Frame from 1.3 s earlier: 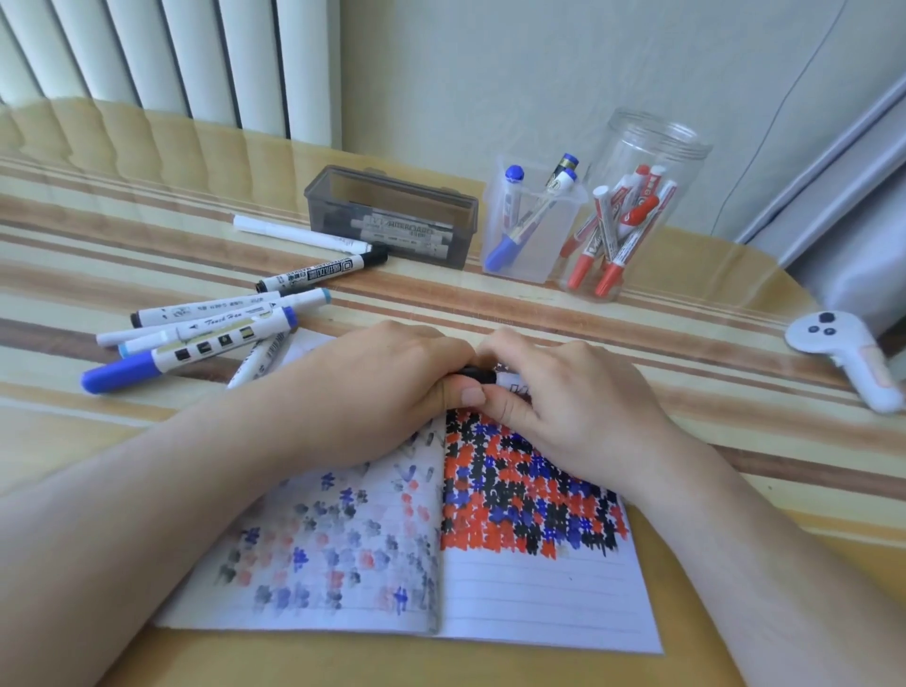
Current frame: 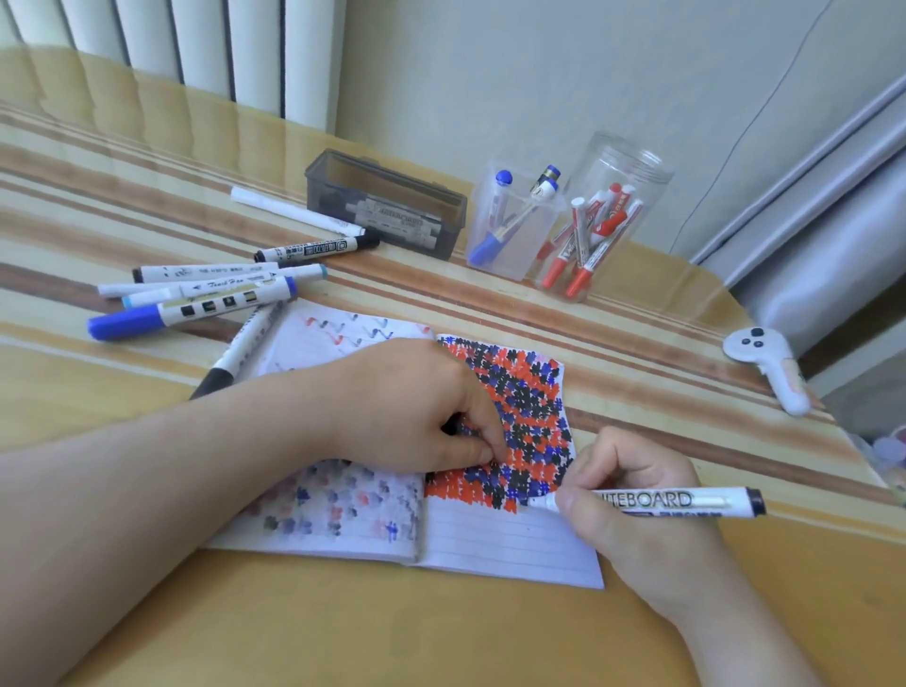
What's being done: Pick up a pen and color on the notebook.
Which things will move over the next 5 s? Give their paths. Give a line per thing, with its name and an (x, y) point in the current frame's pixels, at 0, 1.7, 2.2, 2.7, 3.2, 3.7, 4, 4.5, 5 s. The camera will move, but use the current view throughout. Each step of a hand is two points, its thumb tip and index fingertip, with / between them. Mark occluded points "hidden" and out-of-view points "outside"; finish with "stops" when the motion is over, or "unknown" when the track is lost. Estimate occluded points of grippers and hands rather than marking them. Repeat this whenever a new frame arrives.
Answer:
whiteboard marker with black cap: hidden hidden (553, 309) (529, 322) (523, 322) (514, 335) (535, 307) (379, 185) (385, 192)
black-capped marker with black label: (317, 249) (317, 249) (317, 249) (317, 249) (317, 249) (317, 249) (317, 249) (317, 249) (396, 221)

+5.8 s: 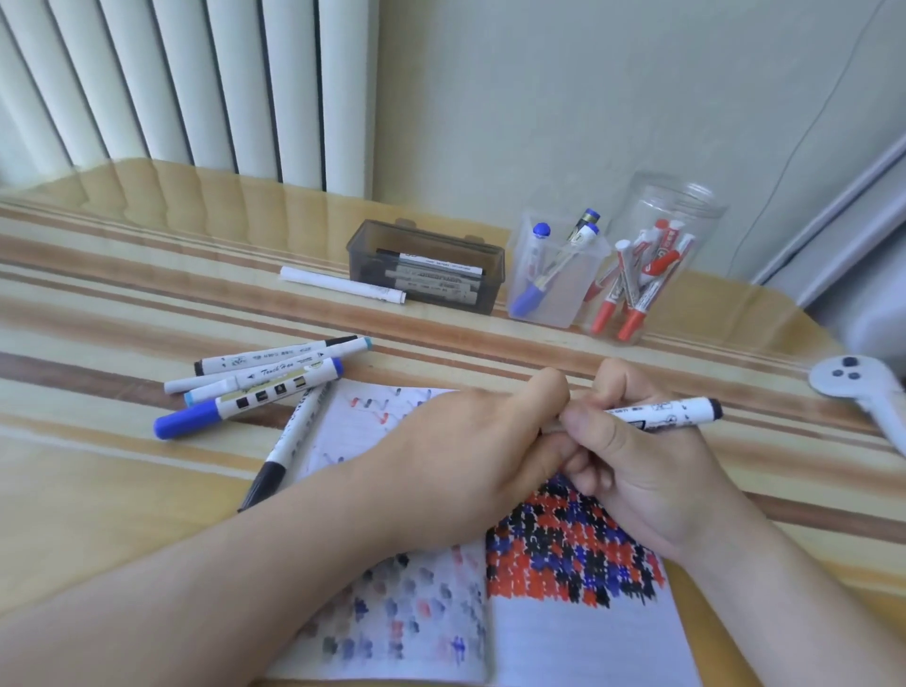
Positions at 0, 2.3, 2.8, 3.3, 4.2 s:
black-capped marker with black label: (637, 416) hidden hidden (776, 573) (617, 397)
left hand: (577, 433)/(541, 428) (576, 535)/(590, 485) (578, 535)/(588, 485) (576, 508)/(591, 473) (533, 416)/(522, 399)

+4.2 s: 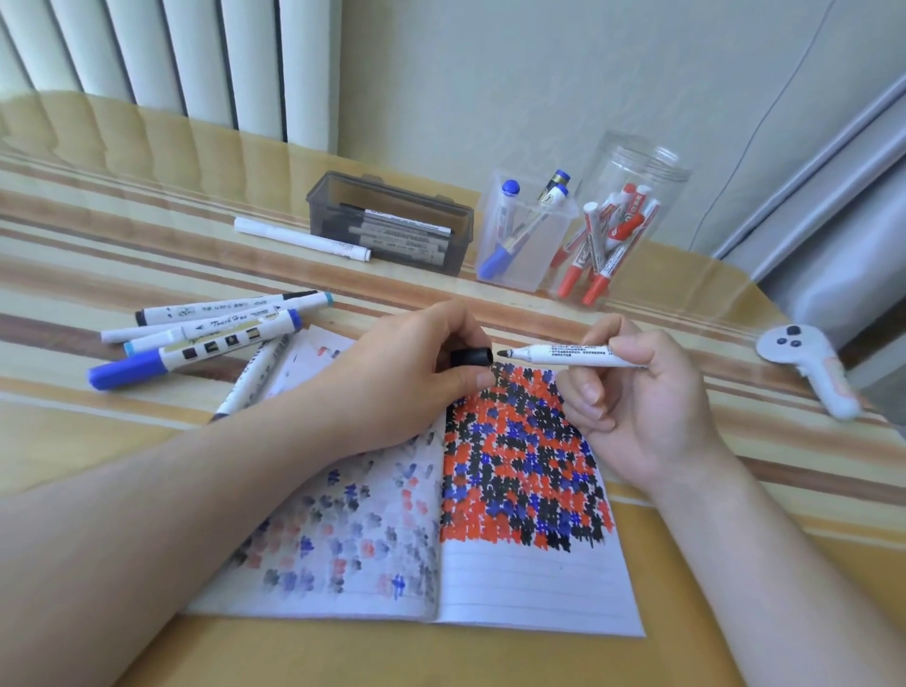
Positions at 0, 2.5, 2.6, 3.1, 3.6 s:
black-capped marker with black label: (578, 356) hidden (388, 224) stops
slim all-white marker: (302, 238) (383, 199) (484, 265) (502, 330) (519, 396)
left hand: (495, 371)/(485, 354) (499, 386)/(489, 381) (495, 414)/(483, 403) (529, 385)/(494, 382) (523, 382)/(484, 376)
right hand: (607, 354)/(593, 347) (411, 216)/(391, 211) (508, 280)/(477, 263) (500, 402)/(511, 402) (496, 392)/(516, 370)

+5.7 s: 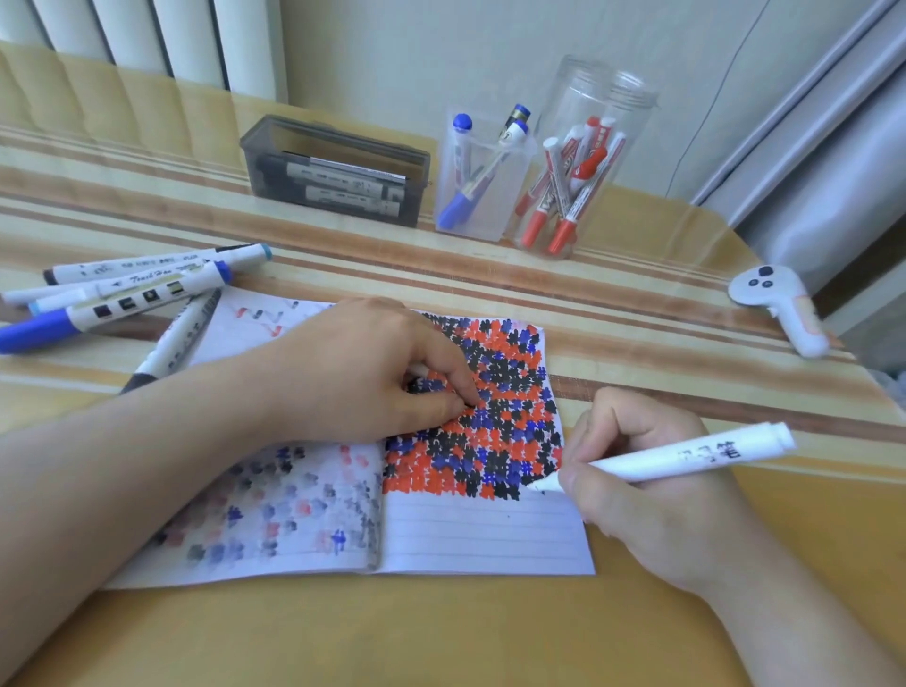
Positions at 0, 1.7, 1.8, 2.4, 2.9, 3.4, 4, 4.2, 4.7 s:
slim all-white marker: (665, 459) hidden (668, 452) (681, 445) (608, 390) (553, 402) (462, 312) (465, 313) (712, 575)
left hand: (471, 407)/(486, 398) (475, 408)/(489, 400) (474, 410)/(489, 400) (465, 373)/(493, 369) (482, 399)/(467, 342) (484, 413)/(487, 376) (377, 215)/(462, 235) (387, 238)/(479, 267) (511, 471)/(509, 423)

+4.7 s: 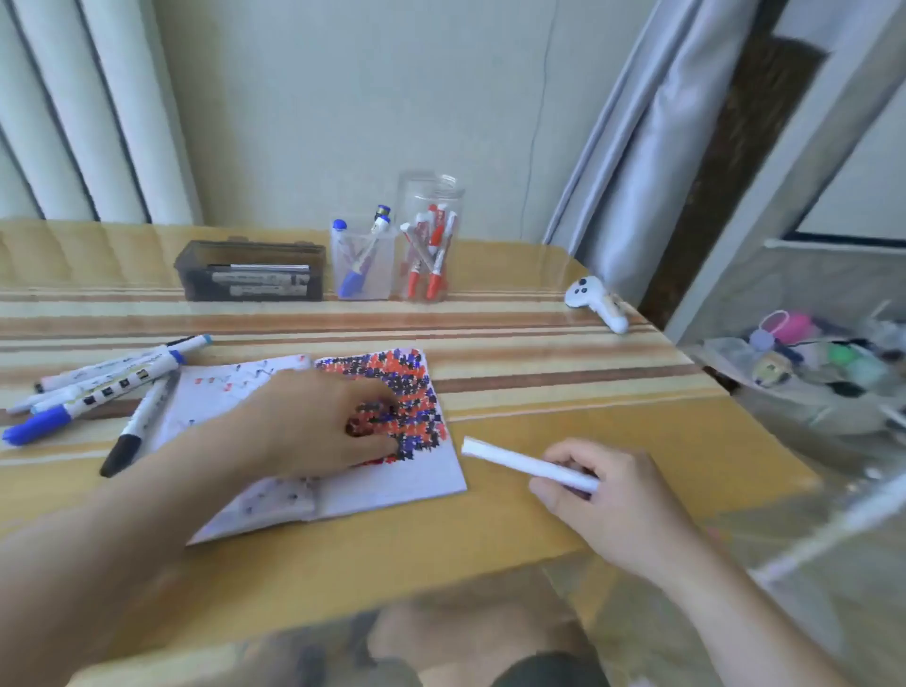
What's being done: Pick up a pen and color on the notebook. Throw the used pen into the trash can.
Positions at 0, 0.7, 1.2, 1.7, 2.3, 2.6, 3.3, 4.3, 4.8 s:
slim all-white marker: (529, 466) outside hidden hidden hidden hidden hidden hidden hidden
thick marker with blue cap and gold label: (95, 397) (95, 397) (95, 397) (95, 397) (95, 397) (94, 387) (358, 336) (381, 320) (478, 274)
left hand: (398, 436)/(399, 412) outside outside (507, 416)/(517, 413) (361, 400)/(342, 405) (346, 403)/(323, 413) (335, 328)/(323, 281) (358, 347)/(359, 357) (358, 385)/(374, 354)
right hand: (533, 487)/(543, 487) outside outside (622, 517)/(614, 486) (155, 333)/(133, 320) (129, 366)/(115, 359) (369, 356)/(344, 350) (335, 322)/(368, 333) (448, 293)/(462, 280)

